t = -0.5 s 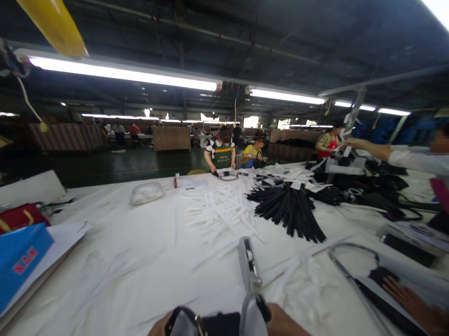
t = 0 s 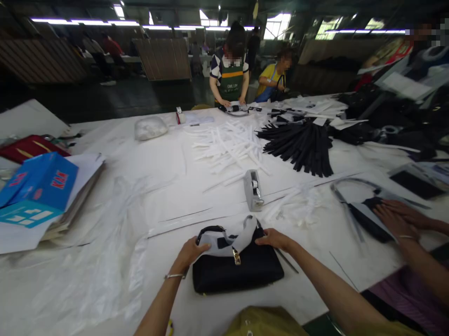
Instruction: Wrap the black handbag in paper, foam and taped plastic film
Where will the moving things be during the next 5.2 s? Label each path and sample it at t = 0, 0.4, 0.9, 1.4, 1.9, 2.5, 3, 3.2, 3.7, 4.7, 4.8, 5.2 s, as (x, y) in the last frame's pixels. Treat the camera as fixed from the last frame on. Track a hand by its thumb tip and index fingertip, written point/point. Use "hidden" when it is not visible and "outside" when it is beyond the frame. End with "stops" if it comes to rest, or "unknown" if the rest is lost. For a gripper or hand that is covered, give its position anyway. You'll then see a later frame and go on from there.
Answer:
torn white tissue paper sheet: (228, 242) (230, 242) (229, 255) (228, 260) (230, 260) (229, 255) (228, 264) (229, 267) (234, 264) (230, 262) stops
left hand: (208, 244)/(204, 241) (211, 246)/(215, 249) (216, 255)/(213, 252) (223, 280)/(219, 250) (221, 293)/(231, 266) (221, 265)/(221, 254) (224, 264)/(229, 257) (224, 265)/(228, 258) (223, 266)/(229, 261) (226, 267)/(234, 255) (226, 267)/(233, 254) (234, 277)/(233, 254)
right hand: (256, 243)/(256, 240) (255, 238)/(243, 217) (258, 258)/(252, 256) (256, 280)/(247, 261) (252, 291)/(240, 263) (252, 263)/(248, 243) (239, 266)/(241, 261) (239, 265)/(238, 262) (237, 266)/(238, 269) (252, 264)/(246, 256) (247, 271)/(240, 253) (237, 265)/(240, 257)

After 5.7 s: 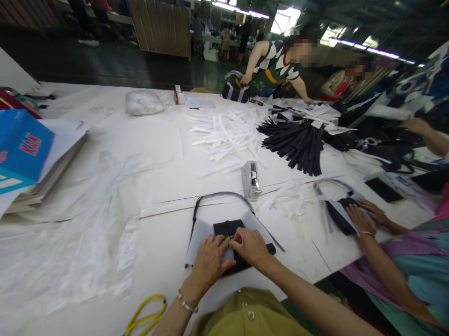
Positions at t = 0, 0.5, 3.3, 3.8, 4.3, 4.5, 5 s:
black handbag: (229, 247) (229, 250) hidden hidden (209, 251) (209, 251) (229, 241)
white tissue paper sheet: hidden hidden hidden hidden (296, 202) (278, 221) (232, 231)
right hand: (234, 240)/(237, 243) (238, 243)/(238, 240) (353, 157)/(349, 159) unknown

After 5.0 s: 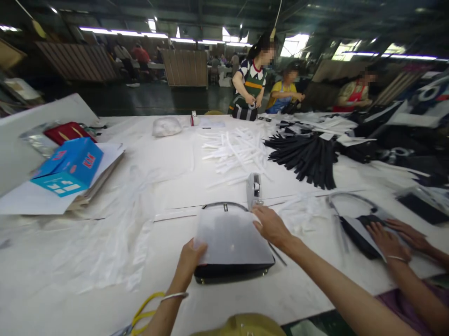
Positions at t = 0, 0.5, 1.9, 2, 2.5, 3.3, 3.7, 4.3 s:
black handbag: (233, 252) (231, 261) (217, 261) (222, 253) (219, 250) (227, 254) stops
white tissue paper sheet: (230, 237) (230, 244) (222, 244) (228, 239) (226, 239) (231, 244) stops
left hand: (209, 243)/(206, 244) (204, 248)/(199, 241) (222, 271)/(235, 267) unknown
right hand: (257, 225)/(249, 217) (233, 274)/(230, 250) (229, 281)/(234, 253) (229, 280)/(235, 252) (233, 285)/(237, 253) (235, 284)/(235, 255) (257, 292)/(252, 265) (232, 287)/(228, 258)

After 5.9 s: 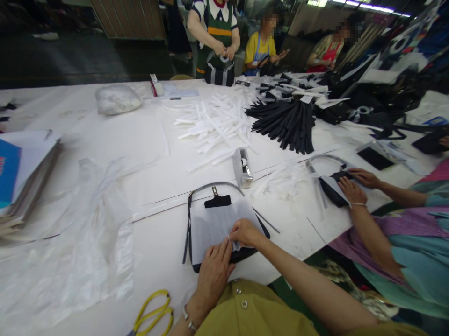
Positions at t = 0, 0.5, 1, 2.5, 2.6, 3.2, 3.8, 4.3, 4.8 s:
left hand: (231, 261)/(232, 243) (234, 269)/(234, 249) (234, 269)/(235, 250) (234, 272)/(233, 252) (234, 272)/(234, 256) (232, 254)/(233, 247) (225, 244)/(231, 243) (224, 233)/(223, 218) (225, 241)/(219, 216)
right hand: (233, 239)/(231, 237) (231, 245)/(232, 245) stops

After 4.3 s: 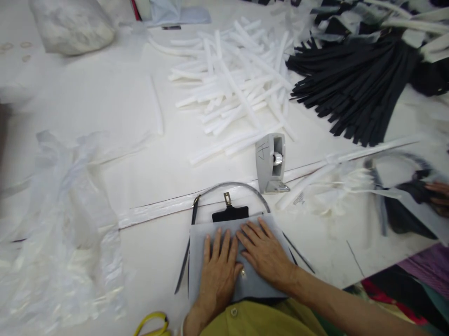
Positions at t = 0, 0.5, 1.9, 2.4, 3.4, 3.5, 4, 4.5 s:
black handbag: (236, 259) (237, 260) (241, 266) (243, 270) (245, 285) stops
white tissue paper sheet: (236, 258) (237, 259) (241, 267) (244, 270) (244, 275) (242, 274) (241, 274) (241, 284)
left hand: (236, 258)/(237, 238) (236, 267)/(231, 233) (231, 248)/(219, 242) (225, 258)/(236, 250) (263, 335)/(259, 274) (263, 334)/(256, 274) (248, 317)/(248, 285) (236, 308)/(243, 298)
right hand: (241, 253)/(236, 235) (243, 262)/(242, 232) (245, 238)/(253, 238) (245, 239)/(253, 236) (238, 245)/(235, 240) (247, 272)/(243, 269) (250, 283)/(247, 276) (252, 296)/(243, 291)

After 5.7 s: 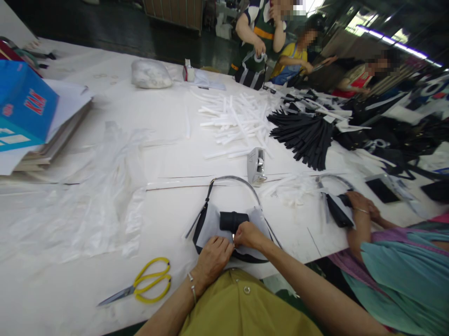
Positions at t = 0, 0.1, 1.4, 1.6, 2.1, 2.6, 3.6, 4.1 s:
black handbag: (233, 234) (233, 235) (232, 235) (232, 236) (234, 232) (234, 230) (254, 220) (256, 223)
white tissue paper sheet: (232, 234) (232, 235) (232, 236) (232, 237) (235, 231) (233, 227) (253, 232) (257, 237)
left hand: (229, 248)/(229, 250) (229, 247)/(230, 249) (231, 256)/(233, 254) (230, 256)/(232, 254) (227, 232)/(226, 221) (210, 208)/(200, 205) (224, 206)/(224, 213) (225, 216)/(222, 214)
right hand: (237, 243)/(236, 244) (237, 244)/(237, 243) (233, 246)/(234, 249) (237, 244)/(234, 244) (255, 223)/(252, 218) unknown

